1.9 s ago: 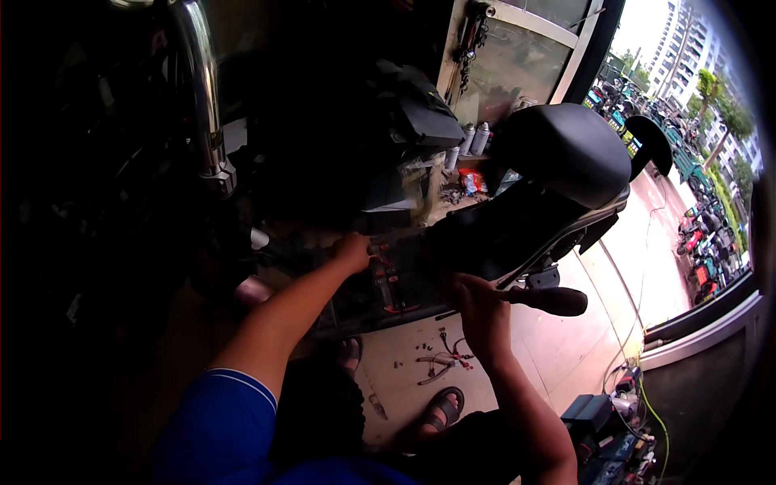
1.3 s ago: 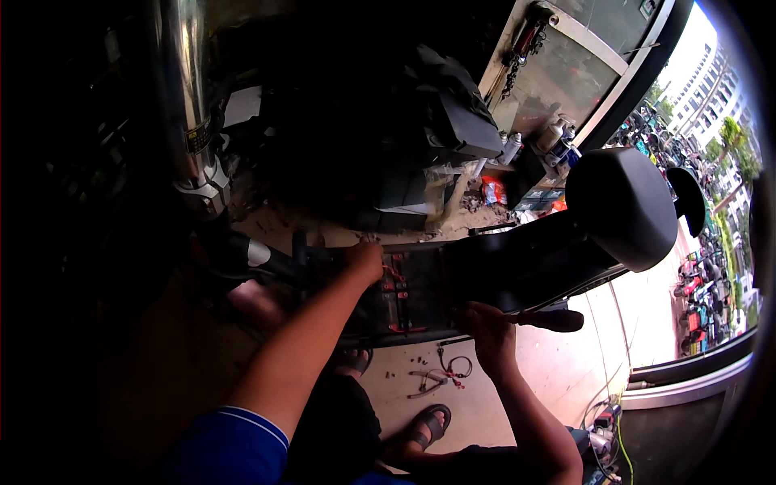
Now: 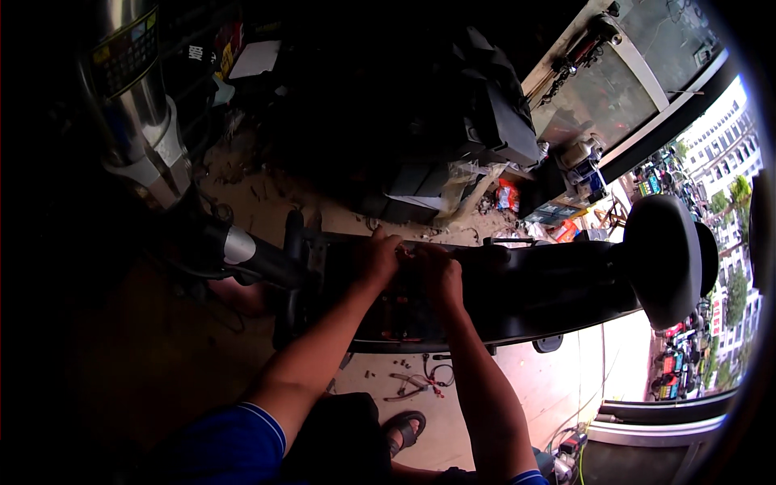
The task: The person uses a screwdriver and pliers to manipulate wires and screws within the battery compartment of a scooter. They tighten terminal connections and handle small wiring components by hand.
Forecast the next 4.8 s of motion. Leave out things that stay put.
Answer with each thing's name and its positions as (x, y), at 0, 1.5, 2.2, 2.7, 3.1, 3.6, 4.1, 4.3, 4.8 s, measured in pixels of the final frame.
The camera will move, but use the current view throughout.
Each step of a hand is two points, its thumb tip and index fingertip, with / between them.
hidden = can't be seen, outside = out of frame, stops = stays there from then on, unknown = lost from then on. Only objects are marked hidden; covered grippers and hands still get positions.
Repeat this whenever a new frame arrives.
left hand: (395, 248)/(400, 240) (406, 242)/(416, 230) (415, 243)/(415, 238) (413, 244)/(410, 244) (418, 247)/(414, 247) (381, 240)/(383, 224) (392, 250)/(393, 239) stops
right hand: (420, 257)/(419, 250) (415, 252)/(414, 253) (432, 224)/(426, 205) (431, 231)/(433, 198) (429, 232)/(425, 200) (430, 232)/(423, 208) (433, 228)/(443, 204) (432, 227)/(441, 194) (429, 224)/(435, 189)

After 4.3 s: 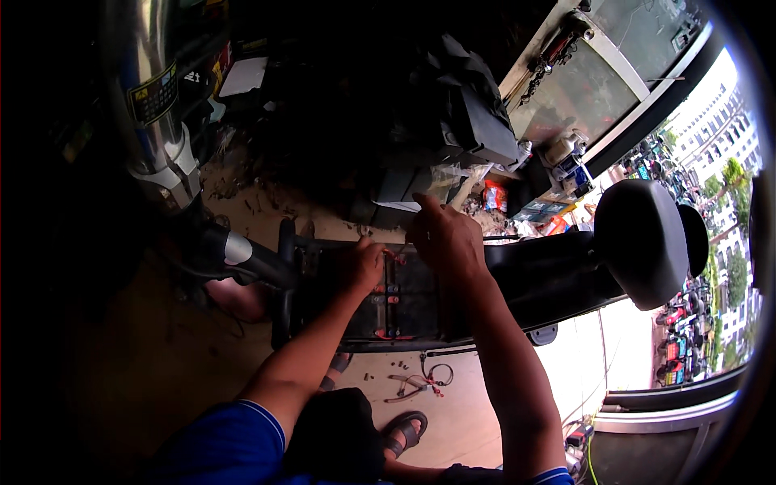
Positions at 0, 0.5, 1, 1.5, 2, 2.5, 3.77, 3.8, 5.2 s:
screwdriver with dark handle and yellow collar: (416, 227) (415, 224) (415, 223) (409, 224) (410, 226) (406, 232) (481, 307) (477, 306) (446, 296)
left hand: (381, 253)/(383, 244) (379, 253)/(384, 248) (380, 253)/(384, 249) (379, 251)/(384, 249) (379, 254)/(385, 251) (376, 254)/(382, 248) (382, 248)/(387, 228) (384, 251)/(391, 231) (387, 236)/(395, 233)
right hand: (417, 228)/(423, 196) (412, 225)/(417, 192) (417, 226)/(421, 196) (409, 222)/(416, 205) (403, 224)/(409, 210) (400, 189)/(401, 217) (521, 323)/(500, 314) (519, 327)/(497, 316) (459, 324)/(475, 312)

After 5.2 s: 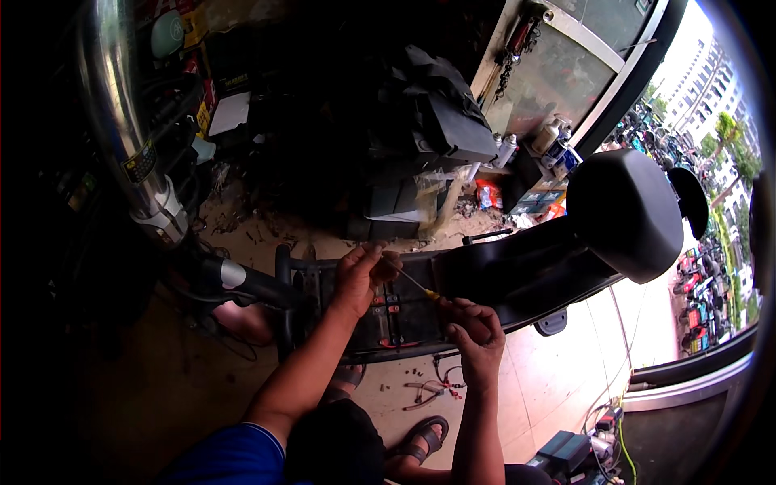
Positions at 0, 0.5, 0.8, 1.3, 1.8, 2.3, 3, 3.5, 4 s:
screwdriver with dark handle and yellow collar: (438, 298) (440, 298) (434, 299) (445, 297) (433, 301) (441, 301) (451, 306) stops
left hand: (377, 248)/(385, 245) (381, 250)/(388, 248) (379, 245)/(387, 241) (371, 279)/(363, 268) (370, 277)/(366, 270) (372, 273)/(373, 274) (382, 263)/(387, 262) (357, 266)/(357, 254) (372, 277)/(379, 265)
right hand: (455, 324)/(469, 310) (461, 317)/(466, 307) (460, 316)/(458, 306) (475, 313)/(467, 305) (460, 315)/(457, 307) (466, 315)/(462, 307) (478, 321)/(473, 314) (470, 319)/(468, 310) (472, 322)/(470, 314)

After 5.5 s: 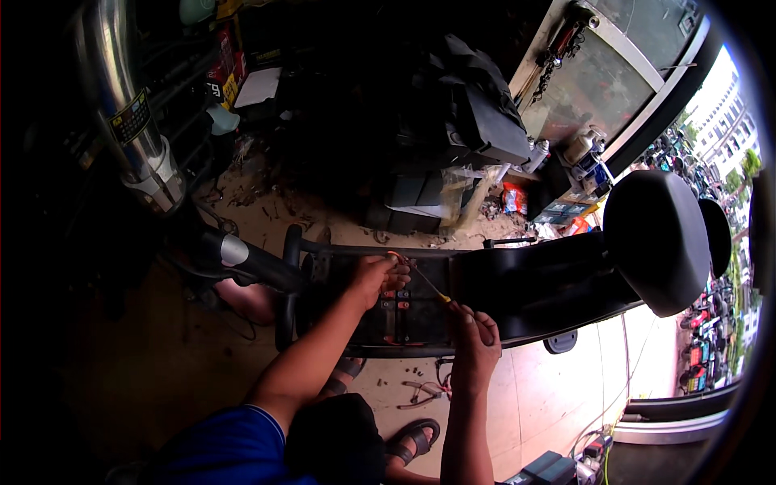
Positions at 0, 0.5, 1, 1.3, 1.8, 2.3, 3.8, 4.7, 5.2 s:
screwdriver with dark handle and yellow collar: (449, 301) (453, 302) (451, 304) (446, 302) (432, 290) (413, 248) (386, 215) stops
left hand: (393, 257)/(401, 262) (400, 245)/(408, 258) (381, 253)/(379, 251) (383, 258)/(387, 251) (384, 257)/(388, 245) (385, 257)/(389, 247) (393, 253)/(396, 237) (387, 249)/(387, 244) (389, 250)/(386, 244)
right hand: (470, 316)/(471, 310) (476, 318)/(477, 311) (473, 320)/(475, 312) (465, 318)/(469, 310) (446, 299)/(454, 293) (415, 251)/(421, 239) (388, 220)/(394, 209) stops

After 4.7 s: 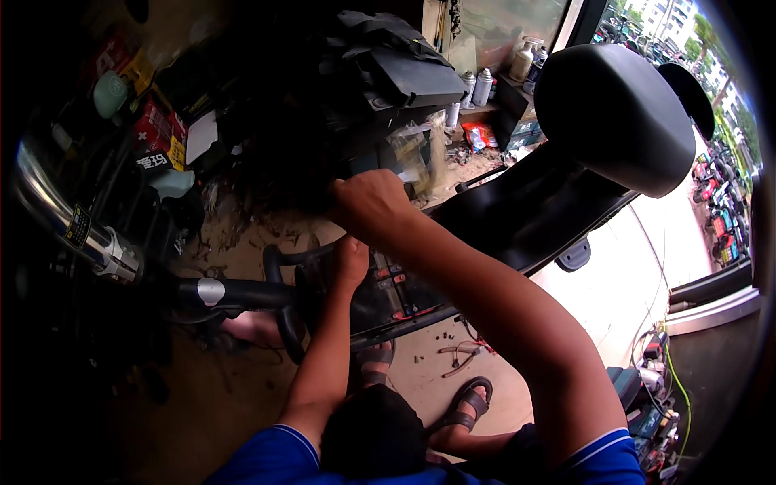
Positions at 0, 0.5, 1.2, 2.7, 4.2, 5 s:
screwdriver with dark handle and yellow collar: (339, 204) (340, 203) (338, 200) (343, 203) (357, 202) (354, 205)
left hand: (366, 232)/(366, 227) (368, 232)/(365, 227) (356, 244)/(356, 226) (370, 241)/(375, 231) (365, 248)/(368, 235) (364, 249)/(369, 236)
right hand: (343, 205)/(350, 198) (348, 205)/(348, 193) (361, 219)/(353, 194) (356, 213)/(349, 197) (357, 206)/(373, 193) (363, 208)/(366, 194)

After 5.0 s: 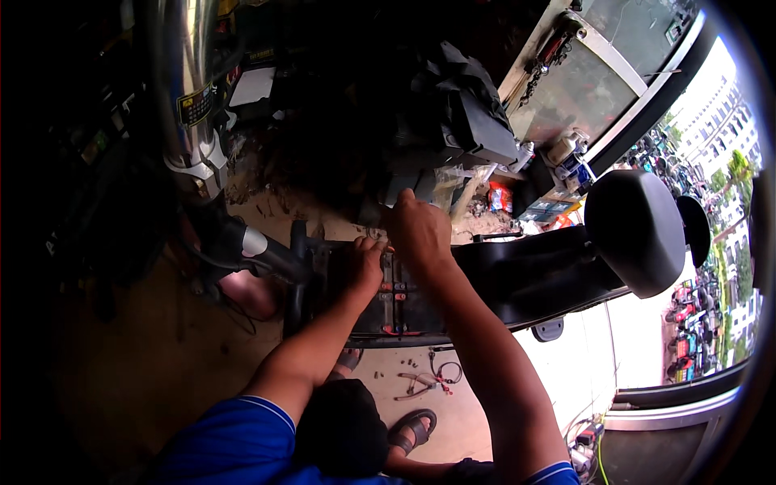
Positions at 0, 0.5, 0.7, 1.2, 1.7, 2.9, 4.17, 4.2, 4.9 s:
screwdriver with dark handle and yellow collar: (392, 216) (381, 216) (390, 216) (392, 215) (387, 210) (397, 209) (416, 245) (413, 260) (421, 237)
left hand: (373, 257)/(382, 248) (378, 254)/(386, 241) (375, 254)/(384, 243) (376, 255)/(384, 245) (375, 256)/(382, 247) (390, 252)/(384, 248) (367, 260)/(369, 255) stops
right hand: (399, 222)/(406, 211) (376, 219)/(389, 212) (393, 208)/(408, 212) (391, 206)/(410, 206) (394, 206)/(406, 198) (386, 184)/(386, 204) (427, 248)/(424, 235) (425, 256)/(423, 246) (430, 246)/(423, 238)

